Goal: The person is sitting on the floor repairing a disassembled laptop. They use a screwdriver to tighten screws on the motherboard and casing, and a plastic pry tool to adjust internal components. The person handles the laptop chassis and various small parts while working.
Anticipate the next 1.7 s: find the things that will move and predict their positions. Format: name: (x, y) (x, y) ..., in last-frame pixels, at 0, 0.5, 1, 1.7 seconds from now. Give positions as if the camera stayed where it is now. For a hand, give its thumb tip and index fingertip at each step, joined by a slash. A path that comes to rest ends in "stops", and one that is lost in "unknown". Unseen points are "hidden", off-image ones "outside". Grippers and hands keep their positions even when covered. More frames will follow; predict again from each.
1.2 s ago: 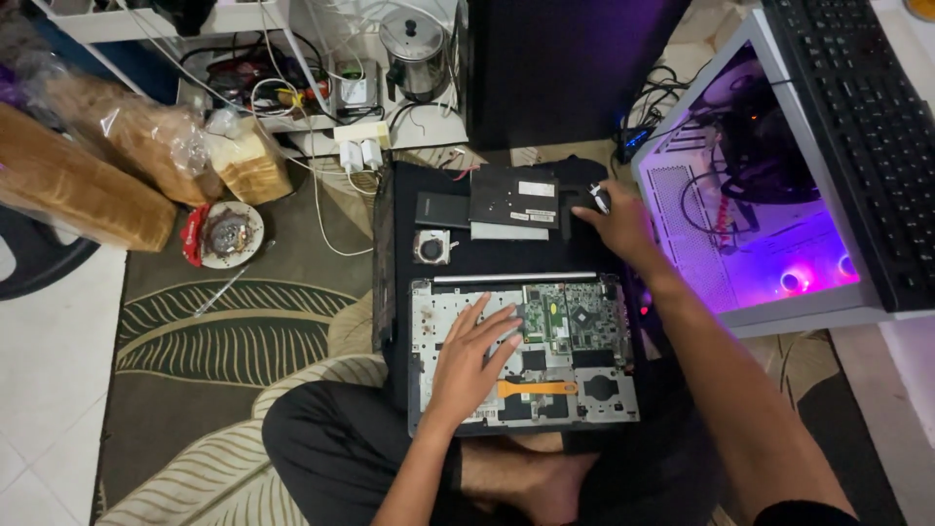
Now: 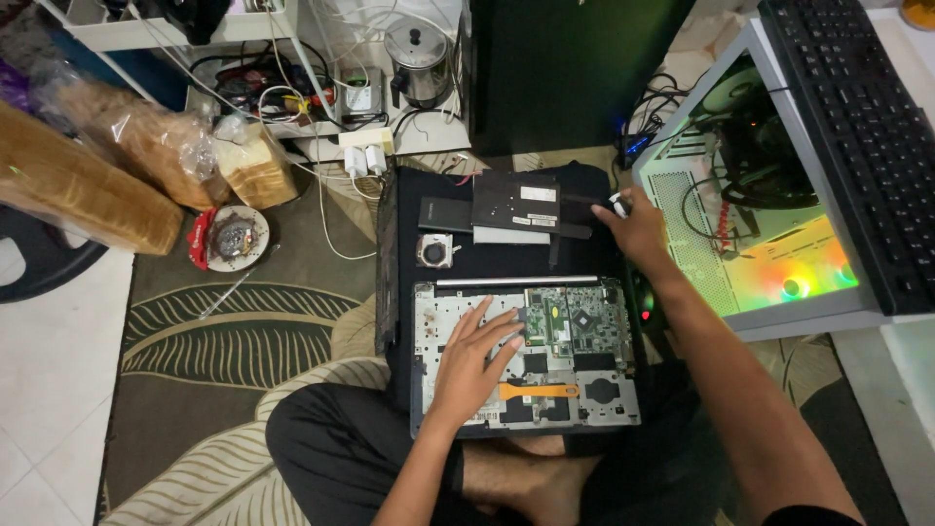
black and silver laptop hinge bracket: (618, 205) (687, 198) (684, 311) (436, 412)
left hand: (524, 340)/(526, 327) (525, 338)/(527, 325) (509, 330)/(520, 314) (389, 381)/(393, 368)
right hand: (590, 211)/(616, 201) (662, 189)/(687, 188) (673, 315)/(663, 316) (458, 420)/(438, 414)

